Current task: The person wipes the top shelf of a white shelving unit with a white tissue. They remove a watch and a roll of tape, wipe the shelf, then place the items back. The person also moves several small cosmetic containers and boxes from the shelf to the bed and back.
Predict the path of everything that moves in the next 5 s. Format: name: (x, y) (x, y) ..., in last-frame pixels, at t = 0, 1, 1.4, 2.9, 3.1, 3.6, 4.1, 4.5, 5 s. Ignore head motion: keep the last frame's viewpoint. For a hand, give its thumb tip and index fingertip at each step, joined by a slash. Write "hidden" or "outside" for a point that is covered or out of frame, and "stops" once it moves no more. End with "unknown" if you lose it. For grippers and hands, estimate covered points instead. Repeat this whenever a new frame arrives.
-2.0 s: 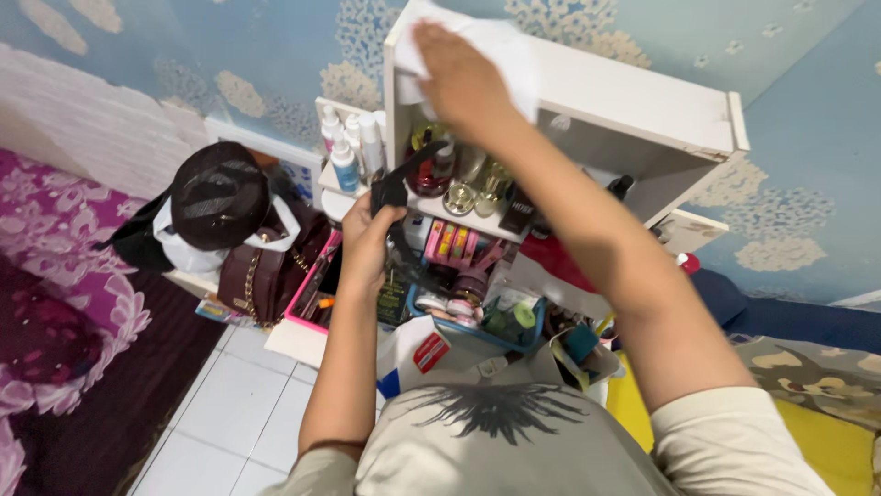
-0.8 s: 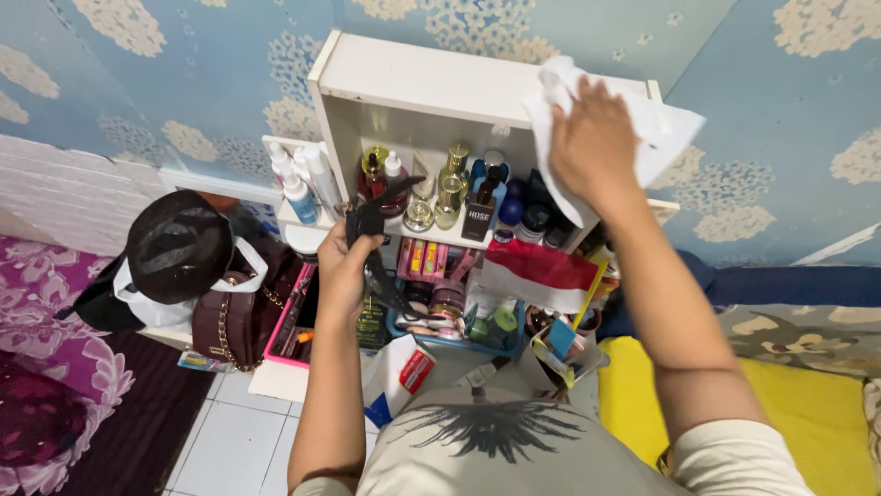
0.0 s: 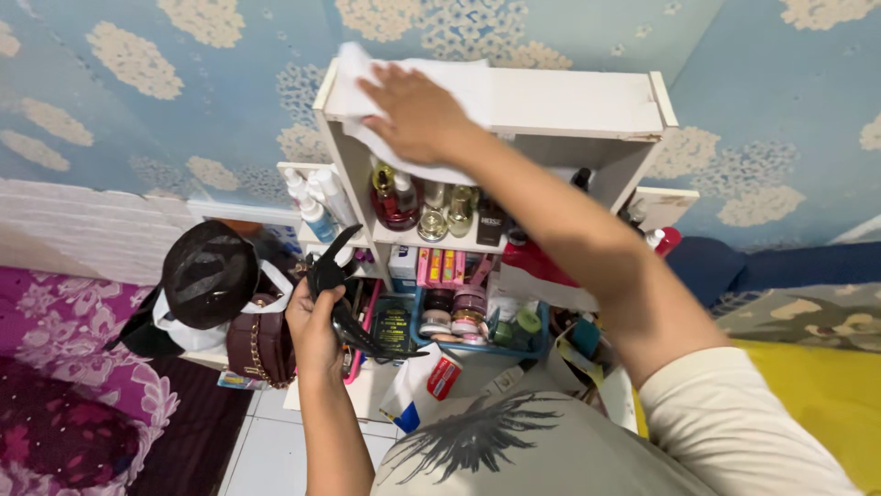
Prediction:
white tissue: (427, 107) (655, 282) (598, 227) (635, 315) (603, 358) (704, 305) (752, 256) (722, 111) (701, 97)
black digital watch: (325, 273) (471, 243) (560, 242) (535, 288) (581, 300) (652, 271) (673, 241) (621, 114) (637, 108)
white-faced watch with black strap: (358, 335) (489, 313) (587, 315) (500, 310) (540, 319) (563, 341) (518, 305) (506, 298) (489, 299)
thin rose-gold watch with brown strap: hidden hidden hidden (524, 306) (562, 311) (551, 301) (500, 246) (493, 238) (474, 244)
left hand: (336, 287)/(332, 271) (479, 259)/(475, 235) (572, 255)/(564, 233) (518, 301)/(497, 291) (554, 313)/(535, 302) (577, 311)/(564, 302) (526, 254)/(523, 243) (514, 244)/(509, 234) (493, 250)/(486, 243)
right hand: (363, 117)/(359, 76) (657, 255)/(630, 237) (593, 240)/(599, 218) (684, 314)/(663, 299) (625, 320)/(609, 316) (684, 246)/(675, 260) (730, 197)/(700, 201) (674, 68)/(661, 86) (670, 70)/(657, 72)

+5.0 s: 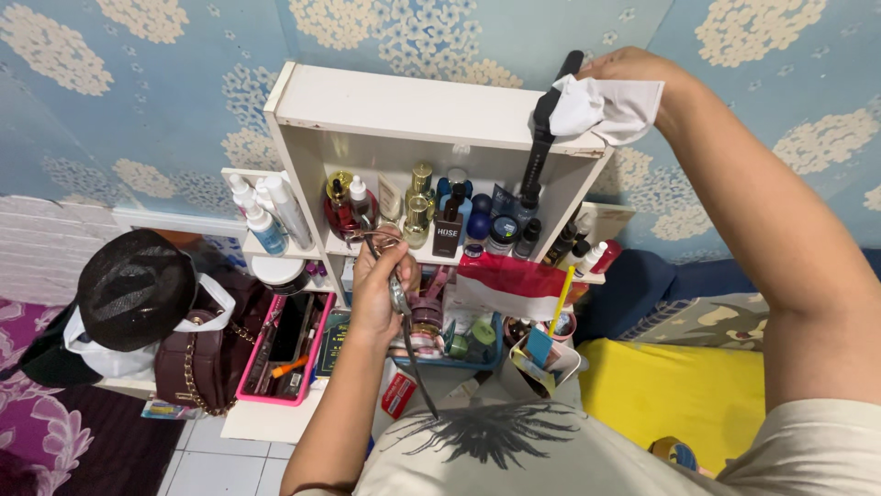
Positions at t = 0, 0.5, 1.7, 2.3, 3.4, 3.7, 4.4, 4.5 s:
white tissue: (606, 110) (591, 110) (598, 165) (605, 156) (608, 158) (662, 171) (473, 274) (434, 304)
black digital watch: (546, 116) (536, 116) (553, 152) (551, 123) (512, 116) stops
white-faced watch with black strap: (398, 293) (407, 296) (442, 312) (443, 320) (433, 316) (414, 290) (427, 271) (427, 269)
thin rose-gold watch with brown strap: (384, 238) (389, 242) (433, 257) (433, 261) (417, 262) (401, 240) (402, 228) (403, 227)
left hand: (403, 245)/(397, 238) (413, 249)/(404, 242) (454, 267)/(448, 264) (452, 272)/(446, 267) (440, 275)/(435, 275) (415, 244)/(415, 239) (395, 222)/(402, 229) (387, 227)/(397, 233)
right hand: (578, 83)/(568, 84) (558, 89)/(569, 92) (584, 133)/(558, 123) (592, 117)/(572, 91) (588, 139)/(577, 85) (622, 121)/(622, 110) (500, 240)/(501, 231) (456, 285)/(452, 279)

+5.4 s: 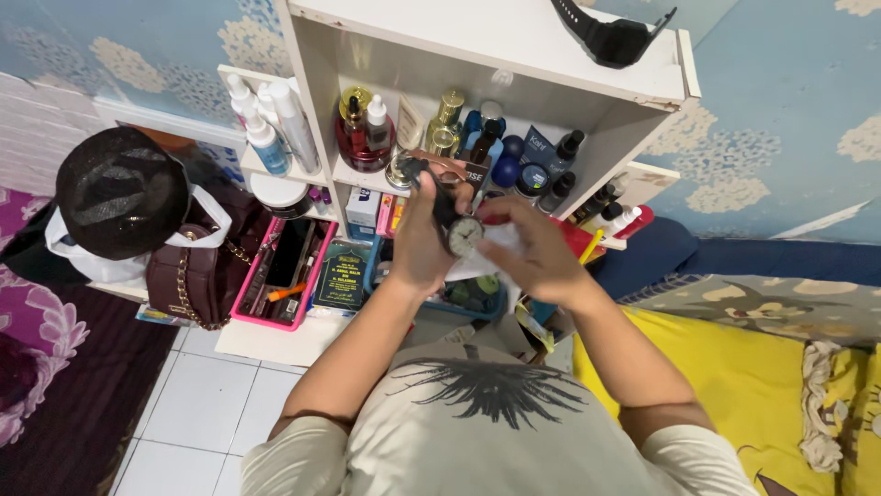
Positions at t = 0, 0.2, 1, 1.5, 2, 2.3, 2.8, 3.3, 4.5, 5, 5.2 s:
white tissue: (485, 258) (492, 282) (550, 107) (416, 5) (444, 6) outside (563, 132) (608, 41) (670, 51) (587, 102) (538, 84)
black digital watch: (618, 43) (618, 43) (618, 43) (618, 43) (618, 43) (618, 43) (618, 43) hidden (597, 33) (526, 26) (472, 6)
white-faced watch with black strap: (465, 236) (465, 245) (465, 31) outside outside outside stops
thin rose-gold watch with brown strap: (443, 165) (460, 172) (376, 116) (266, 104) (283, 105) (307, 119) (442, 96) (483, 6) outside outside outside
left hand: (419, 174)/(458, 171) (445, 180)/(472, 174) (373, 67)/(385, 65) (239, 90)/(249, 88) (265, 93)/(273, 93) (285, 120)/(305, 105) (420, 94)/(426, 62) (474, 8)/(475, 32) (386, 65)/(388, 80) (363, 163)/(376, 168) (366, 186)/(377, 191)
right hand: (493, 242)/(492, 219) (470, 252)/(465, 227) (484, 30)/outside outside outside outside (489, 92)/(475, 104) outside (604, 25)/outside (547, 49)/(552, 14) (497, 32)/outside

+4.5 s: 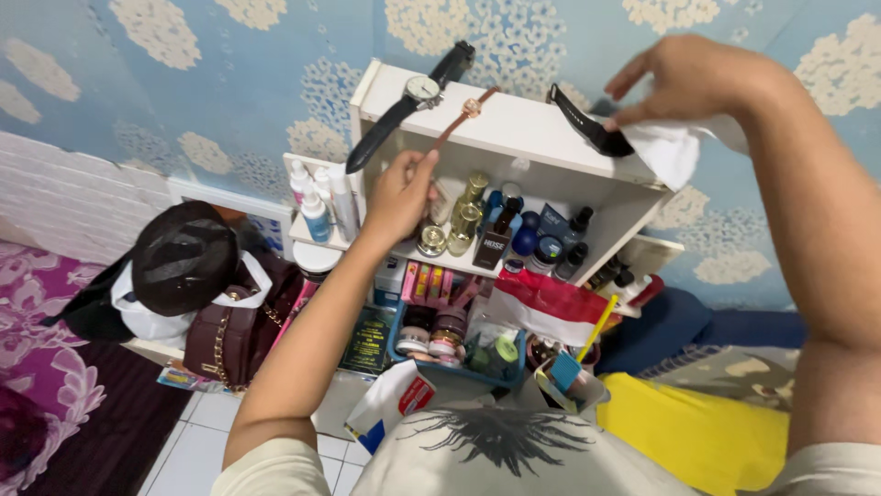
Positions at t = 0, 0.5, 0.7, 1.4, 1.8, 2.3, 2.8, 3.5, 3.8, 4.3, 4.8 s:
white tissue: (672, 149) (603, 188) (560, 173) (516, 353) (605, 422) (652, 480) (631, 468) (641, 487) (643, 483) (614, 488) (576, 424)
black digital watch: (610, 138) (554, 133) (512, 119) hidden hidden hidden hidden hidden hidden hidden (490, 111)
thin rose-gold watch with brown strap: (471, 107) (452, 102) stops
roll of brown tape: hidden (679, 493) (679, 493) (679, 493) (679, 493) (679, 493) outside outside outside (822, 459) (702, 399)
black and yellow card packet: hidden hidden hidden hidden outside outside outside outside outside (687, 436) (626, 356)
left hand: (433, 157)/(432, 168) (406, 236)/(415, 241) (407, 256)/(415, 260) (505, 331)/(518, 317) (596, 397)/(606, 392) (640, 462)/(650, 461) (619, 443)/(630, 443) (634, 461)/(643, 468) (634, 459)/(645, 462) (619, 441)/(620, 456) (603, 362)/(608, 366)
right hand: (613, 129)/(618, 91) (567, 147)/(570, 120) (525, 133)/(529, 109) (528, 357)/(530, 323) (664, 431)/(681, 421) outside outside outside outside (693, 466)/(694, 465) (615, 430)/(634, 408)

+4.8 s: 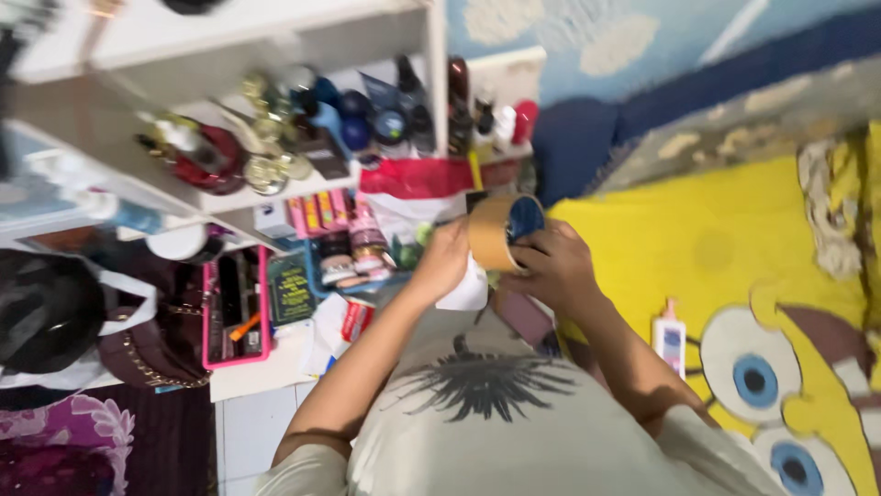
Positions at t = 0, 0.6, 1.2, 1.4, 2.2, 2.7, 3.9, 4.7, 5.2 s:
white tissue: (465, 287) (290, 51) hidden hidden hidden hidden (293, 27) (296, 23) (314, 82)
roll of brown tape: (505, 231) outside outside outside outside outside outside outside outside
black and yellow card packet: (479, 204) outside outside outside outside outside stops
dark metal chain bracelet: hidden (468, 65) outside outside outside outside outside outside outside
left hand: (470, 218)/(487, 217) outside outside outside outside outside outside outside outside
right hand: (508, 275)/(517, 249) (485, 58)/(487, 22) outside outside outside outside outside outside outside

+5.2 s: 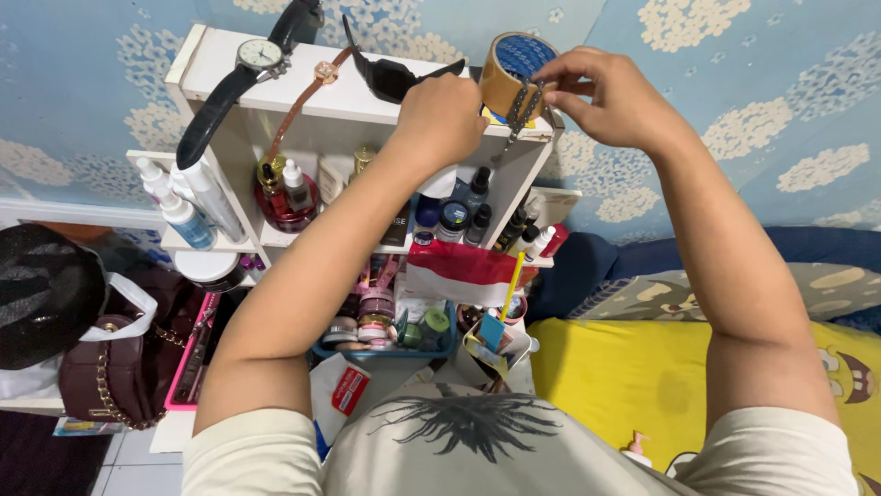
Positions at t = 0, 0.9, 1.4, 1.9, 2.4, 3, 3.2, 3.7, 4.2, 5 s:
white tissue: (438, 182) (459, 168) (464, 262) (458, 338) (481, 415) (459, 429) (445, 427) (443, 426) (461, 421) (523, 415)
flat pink case: hidden hidden hidden (540, 411) (540, 411) (521, 422) (521, 430) (629, 464) (646, 445) (646, 445)
white holder with red-white flag and toiletries: (496, 346) (496, 346) (515, 342) (527, 339) (508, 366) (489, 366) (472, 366) (459, 371) (504, 368) (661, 424)
left hand: (482, 123)/(466, 115) (485, 115)/(474, 110) (439, 245)/(453, 245) (444, 316)/(440, 319) (488, 373)/(481, 366) (469, 382)/(464, 374) (453, 383)/(460, 385) (447, 375)/(452, 369) (473, 374)/(479, 368) (545, 366)/(541, 366)
right hand: (546, 95)/(537, 76) (558, 98)/(542, 69) (463, 307)/(454, 269) (536, 333)/(532, 321) (542, 368)/(545, 361) (534, 424)/(534, 423) (542, 451)/(542, 446) (628, 477)/(653, 475) (551, 380)/(555, 350) (698, 431)/(685, 435)

